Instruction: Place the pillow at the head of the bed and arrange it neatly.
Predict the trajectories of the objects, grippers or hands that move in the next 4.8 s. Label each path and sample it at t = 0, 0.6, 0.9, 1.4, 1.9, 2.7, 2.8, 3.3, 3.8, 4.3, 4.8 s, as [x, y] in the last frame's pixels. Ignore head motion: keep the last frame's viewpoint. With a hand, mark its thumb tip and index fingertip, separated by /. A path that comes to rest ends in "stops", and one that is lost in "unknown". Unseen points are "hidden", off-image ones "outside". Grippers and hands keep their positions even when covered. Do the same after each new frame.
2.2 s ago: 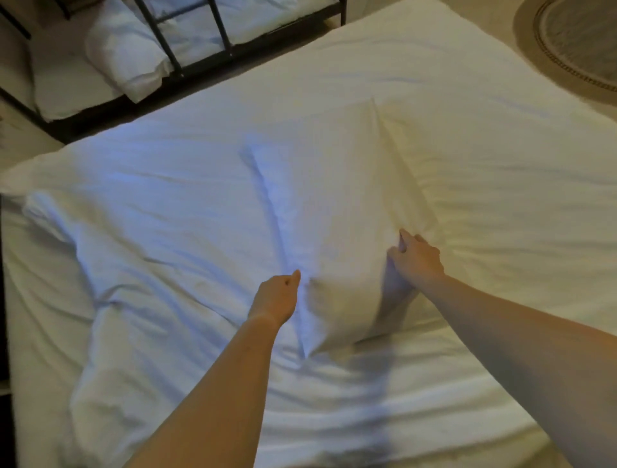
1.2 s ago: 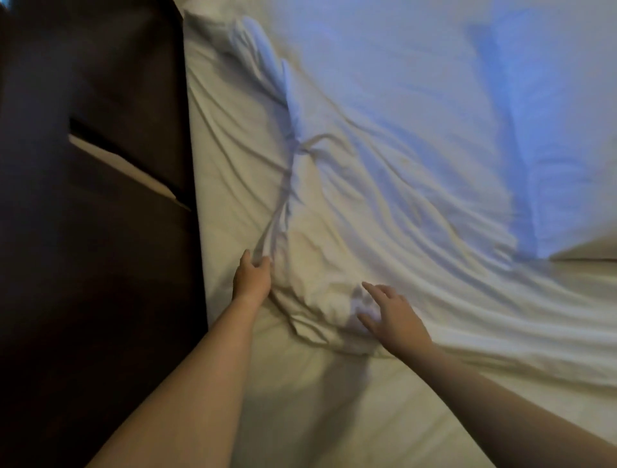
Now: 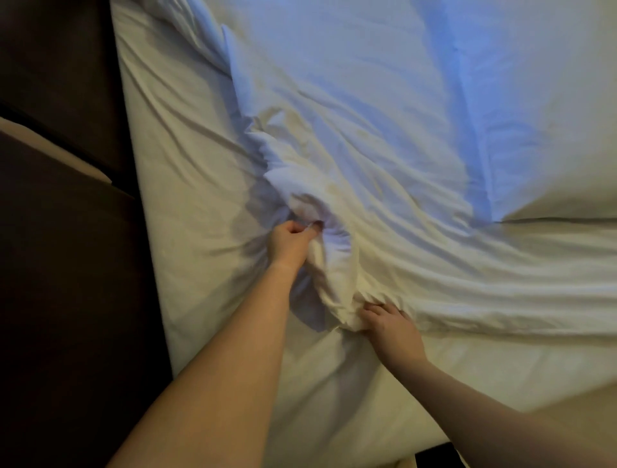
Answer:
white bed sheet: [415, 164] [390, 173] [387, 203] [380, 219] [368, 218] [345, 191] [336, 188] [311, 177] [307, 178] [322, 183] [345, 217]
left hand: [321, 223]/[309, 239] [127, 406]/[142, 390] outside outside [197, 428]/[179, 410] [173, 283]/[158, 275] [166, 253]/[153, 246] [144, 168]/[155, 179] [129, 169]/[115, 153] [186, 188]/[172, 170] [237, 302]/[221, 280]
right hand: [365, 339]/[362, 320] [372, 384]/[379, 388] outside outside [348, 451]/[341, 417] [275, 282]/[272, 253] [266, 254]/[263, 226] [255, 213]/[256, 187] [257, 211]/[258, 186] [257, 211]/[258, 187] [302, 292]/[303, 262]

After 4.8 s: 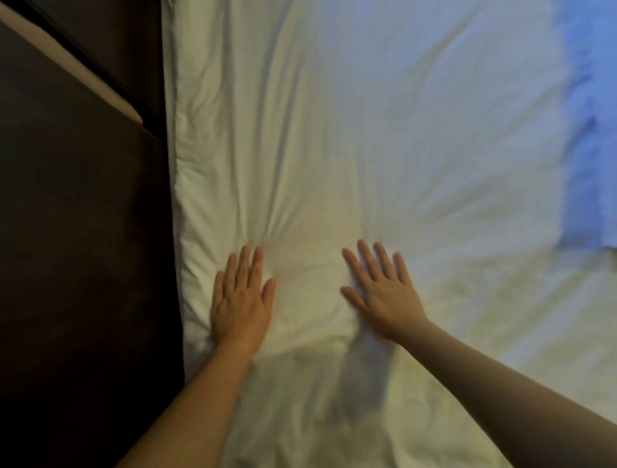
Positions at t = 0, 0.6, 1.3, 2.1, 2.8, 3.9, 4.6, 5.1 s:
white pillow: [607, 125] [607, 125] [607, 125] [607, 125] [607, 125] outside outside [584, 124]
white bed sheet: [395, 203] [442, 278] [483, 118] stops
left hand: [269, 283]/[253, 255] [324, 458]/[309, 411] outside outside outside outside outside outside
right hand: [346, 285]/[352, 250] [442, 456]/[449, 410] outside outside outside outside outside outside

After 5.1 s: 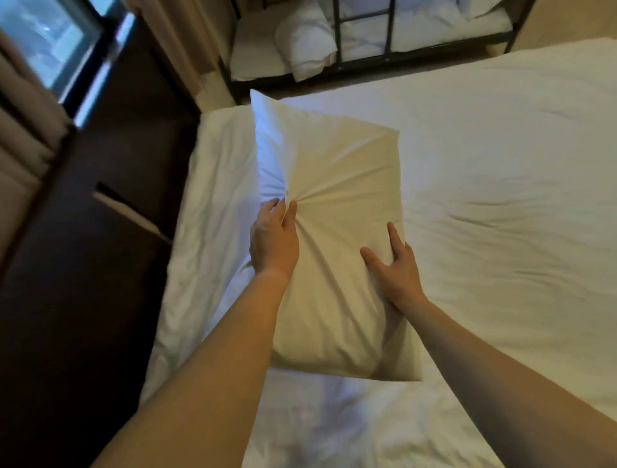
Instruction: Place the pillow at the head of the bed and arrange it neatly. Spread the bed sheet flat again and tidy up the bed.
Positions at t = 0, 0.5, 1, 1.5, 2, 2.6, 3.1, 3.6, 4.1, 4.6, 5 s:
white pillow: [330, 241] [217, 232] [171, 214] [181, 218] [168, 213] [174, 227] stops
left hand: [288, 205]/[289, 217] [162, 199]/[173, 202] [119, 184]/[126, 182] [145, 214]/[148, 207] [149, 224]/[141, 210] [199, 255]/[191, 226] [431, 313]/[410, 261] outside outside outside outside
right hand: [363, 250]/[389, 224] [239, 236]/[265, 212] [187, 219]/[208, 201] [188, 227]/[217, 221] [198, 233]/[227, 224] [319, 273]/[354, 248] outside outside outside outside outside

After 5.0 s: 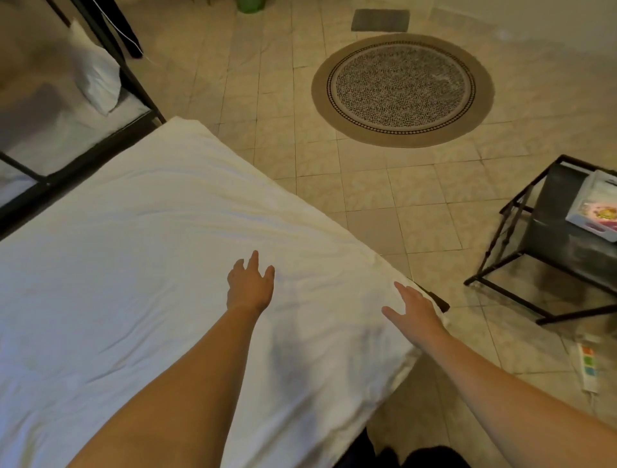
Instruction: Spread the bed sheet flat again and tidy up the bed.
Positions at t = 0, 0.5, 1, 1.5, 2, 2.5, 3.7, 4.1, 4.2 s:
white bed sheet: [169, 309] [169, 309] [169, 309] [279, 224] [284, 266] [198, 351] outside outside outside
left hand: [269, 264]/[253, 250] [294, 208]/[277, 201] [318, 195]/[300, 189] [309, 212]/[308, 214] [281, 215]/[278, 218] [186, 251]/[183, 255] outside outside outside
right hand: [383, 305]/[397, 282] [382, 277]/[393, 259] [386, 271]/[395, 250] [394, 277]/[394, 270] [383, 294]/[388, 300] [334, 375]/[348, 379] outside outside outside

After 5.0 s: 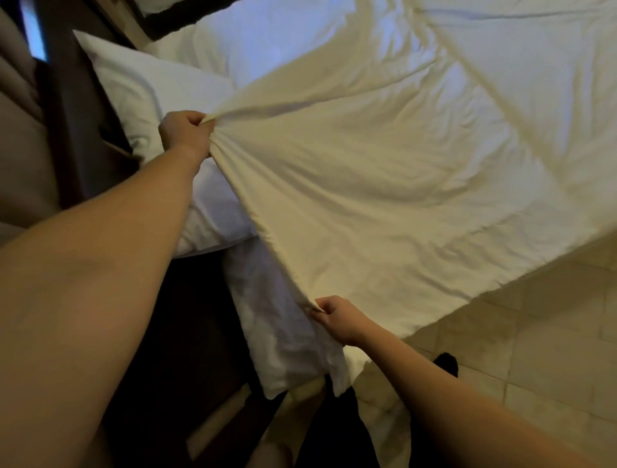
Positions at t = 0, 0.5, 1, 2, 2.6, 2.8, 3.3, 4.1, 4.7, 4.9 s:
white pillow: [169, 121] [169, 121] [169, 121] [169, 121] [169, 121] [169, 121] [193, 109] [169, 94] [135, 78] [142, 95]
white bed sheet: [386, 183] [364, 183] [359, 200] [314, 118] stops
left hand: [218, 122]/[216, 125] [172, 168]/[184, 162] [175, 178]/[173, 162] [187, 167]/[175, 156] [179, 122]/[152, 110] [192, 115]/[157, 103] [189, 126]/[163, 107] [119, 17]/[129, 32] outside [127, 50]/[76, 7]
right hand: [308, 308]/[313, 323] [264, 332]/[263, 343] [259, 347]/[254, 322] [276, 240]/[272, 223] [221, 113]/[219, 107] [204, 95]/[210, 87] [215, 95]/[241, 96] [157, 44]/[180, 55] [185, 67]/[196, 68] [195, 102]/[197, 103]

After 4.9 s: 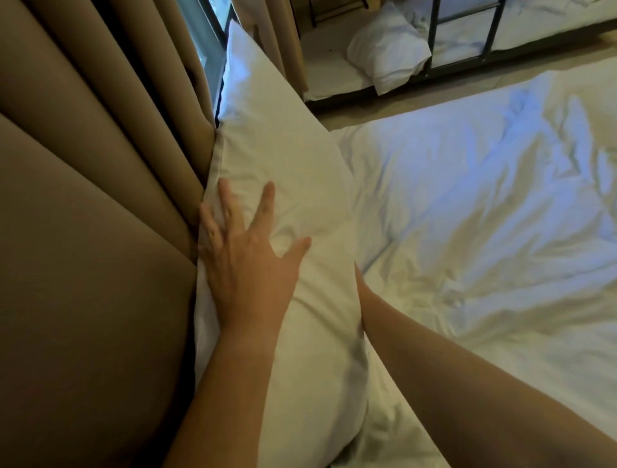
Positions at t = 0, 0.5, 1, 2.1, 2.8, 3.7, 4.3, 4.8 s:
white pillow: [294, 256] [298, 235] [345, 160] outside outside outside stops
left hand: [306, 235]/[270, 186] [271, 164]/[265, 125] outside outside outside outside outside [466, 409]/[436, 393]
right hand: [342, 256]/[340, 251] [350, 168]/[362, 151] outside outside outside outside outside outside

